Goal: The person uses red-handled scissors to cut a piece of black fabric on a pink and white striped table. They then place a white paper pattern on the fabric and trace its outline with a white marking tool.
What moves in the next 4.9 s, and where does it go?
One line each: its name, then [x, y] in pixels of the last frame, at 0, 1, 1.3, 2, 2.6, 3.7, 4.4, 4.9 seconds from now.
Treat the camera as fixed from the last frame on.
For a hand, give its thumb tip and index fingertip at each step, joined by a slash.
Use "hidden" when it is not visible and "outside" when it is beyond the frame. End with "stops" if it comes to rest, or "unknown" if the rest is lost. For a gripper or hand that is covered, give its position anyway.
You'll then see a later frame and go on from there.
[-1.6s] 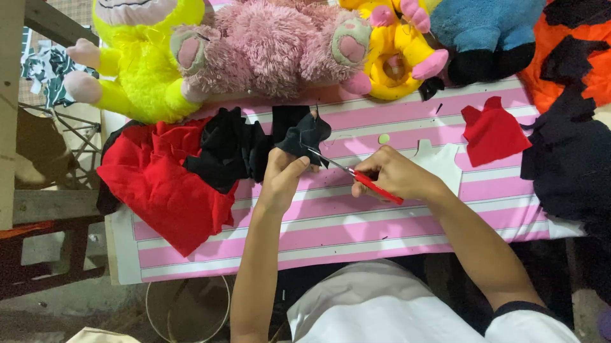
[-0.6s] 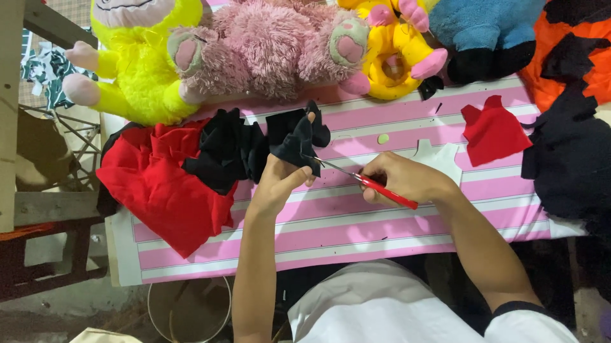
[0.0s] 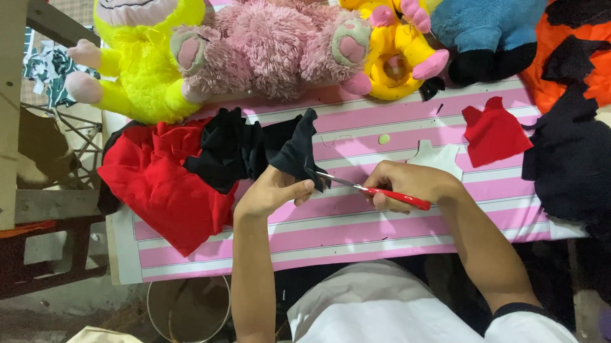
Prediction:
red-handled scissors: [369, 190] [357, 189] [357, 188] [356, 186] [367, 187] [375, 161] [376, 153] [360, 174]
small black fabric piece: [299, 152] [301, 151] [301, 150] [298, 149] [293, 150] [315, 145] [304, 137] [291, 129]
left hand: [311, 185]/[322, 147] [311, 183]/[318, 148] [312, 182]/[320, 151] [313, 181]/[323, 144] [309, 185]/[318, 153] [305, 161]/[316, 156] [315, 143]/[314, 130] [309, 145]/[305, 128]
right hand: [365, 203]/[391, 211] [343, 210]/[377, 210] [343, 212]/[379, 210] [343, 211]/[378, 209] [351, 210]/[368, 205] [350, 168]/[354, 158] [353, 159]/[365, 157] [347, 178]/[364, 196]

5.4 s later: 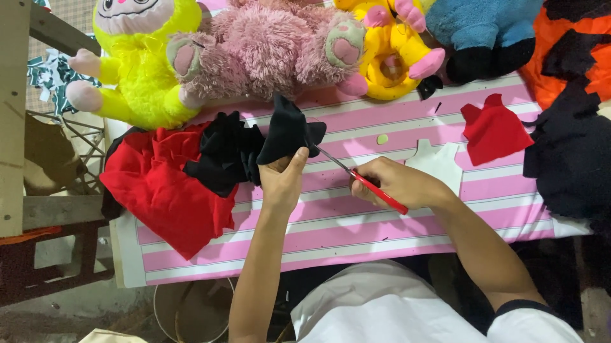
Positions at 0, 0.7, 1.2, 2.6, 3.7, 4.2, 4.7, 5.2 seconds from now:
small black fabric piece: [288, 131] [287, 138] [290, 142] stops
left hand: [306, 146]/[303, 131] [314, 147]/[306, 138] [325, 149]/[313, 143] [322, 150]/[309, 134] [327, 143]/[306, 137] [329, 147]/[309, 143] [326, 150]/[307, 145] [329, 144]/[309, 136]
right hand: [341, 182]/[367, 202] [339, 181]/[357, 203] [333, 186]/[353, 196] [333, 179]/[349, 201] [336, 176]/[356, 204] [336, 174]/[356, 204] [337, 173]/[349, 204] [336, 170]/[351, 204]

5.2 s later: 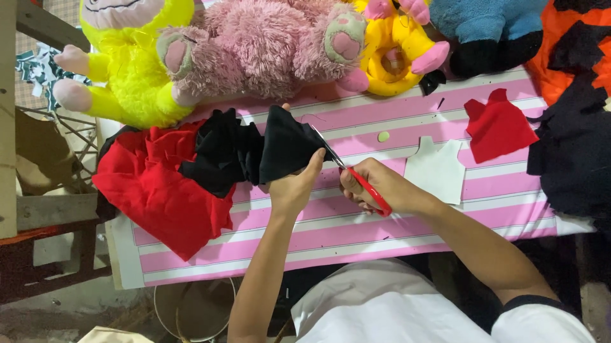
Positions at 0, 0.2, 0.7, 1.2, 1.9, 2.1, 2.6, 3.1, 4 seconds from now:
red-handled scissors: [349, 170] [347, 171] [343, 168] [342, 166] [344, 170] [344, 176] [346, 177] [346, 168] [357, 157]
small black fabric piece: [289, 146] [289, 142] [295, 141] [288, 146] [288, 147] [288, 148] [288, 145] [295, 145] [310, 152]
left hand: [328, 143]/[307, 134] [321, 140]/[304, 124] [287, 144]/[295, 126] [300, 148]/[290, 132] [315, 149]/[298, 119] [316, 147]/[299, 117] [316, 138]/[296, 121] [296, 145]/[302, 129] [280, 159]/[296, 145]
right hand: [336, 171]/[351, 205] [334, 180]/[353, 203] [337, 181]/[358, 175] [335, 180]/[355, 172] [330, 186]/[351, 198] [329, 185]/[351, 206] [333, 184]/[350, 208] [345, 180]/[361, 175] [368, 159]/[370, 149]

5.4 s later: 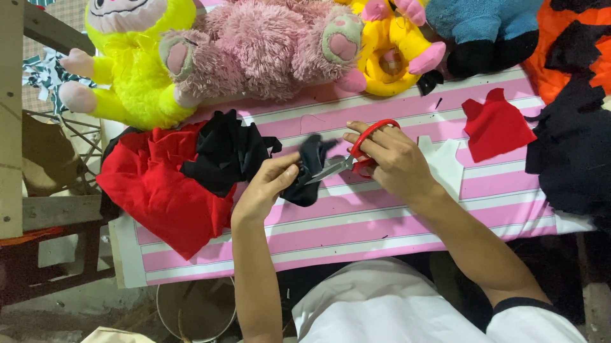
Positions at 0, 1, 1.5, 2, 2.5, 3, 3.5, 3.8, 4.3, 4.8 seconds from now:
red-handled scissors: [353, 161] [354, 167] [360, 157] [367, 152] [383, 136] [379, 142] [364, 152] [358, 158] [378, 136] [383, 135]
small black fabric piece: [307, 170] [289, 137] [319, 147] [322, 151] [330, 143] [330, 151] [317, 141] [315, 144] [326, 143] [327, 148]
left hand: [300, 166]/[314, 153] [283, 153]/[297, 157] [323, 161]/[325, 168] [335, 164]/[317, 164] [304, 146]/[308, 154] [328, 163]/[335, 143] [329, 156]/[319, 126] [324, 156]/[315, 129] [312, 148]/[308, 119] [336, 167]/[303, 113]
right hand: [358, 156]/[347, 138] [332, 186]/[346, 167] [332, 169]/[348, 165] [337, 159]/[349, 157] [352, 143]/[361, 141] [346, 152]/[358, 150] [338, 153]/[346, 153] [330, 165]/[349, 161] [344, 145]/[357, 146] [345, 143]/[358, 143]

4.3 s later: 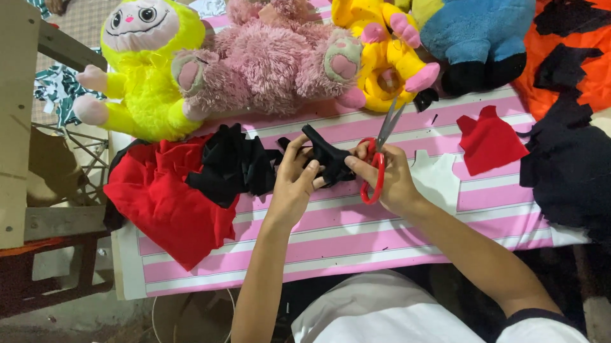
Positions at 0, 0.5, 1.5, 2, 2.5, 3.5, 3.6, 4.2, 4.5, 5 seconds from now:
red-handled scissors: [378, 151] [383, 150] [373, 166] [369, 180] [368, 180] [361, 183] [361, 184] [361, 186] stops
small black fabric piece: [328, 157] [330, 162] [322, 156] [314, 157] [314, 158] [315, 160] [315, 160] stops
left hand: [315, 161]/[312, 134] [338, 180]/[307, 128] [314, 173]/[305, 139] [306, 171]/[293, 139] [307, 174]/[295, 142] [309, 177]/[295, 143] [310, 177]/[296, 142] [307, 177]/[292, 142] stops
right hand: [346, 160]/[358, 160] [347, 157]/[359, 157] [353, 179]/[361, 172] [359, 202]/[376, 198] [359, 200]/[379, 199] [352, 201]/[376, 204] [352, 203]/[376, 205] [350, 205]/[374, 208] [351, 208]/[375, 208] [359, 212]/[375, 209]

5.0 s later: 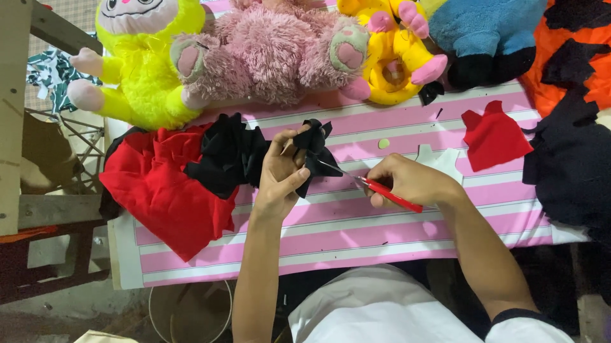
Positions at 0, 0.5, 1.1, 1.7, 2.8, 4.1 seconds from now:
red-handled scissors: [368, 183] [366, 178] [365, 180] [366, 180] [367, 181] [381, 157]
small black fabric piece: [315, 153] [321, 155] [324, 156] [324, 155] [326, 156] [327, 160]
left hand: [308, 171]/[293, 134] [315, 176]/[301, 138] [320, 176]/[306, 138] [320, 177]/[305, 137] [322, 178]/[308, 136] [322, 167]/[313, 139]
right hand: [363, 205]/[378, 203] [353, 195]/[381, 199] [354, 201]/[384, 200] [353, 199]/[386, 201] [355, 200]/[385, 200] [351, 176]/[353, 144]

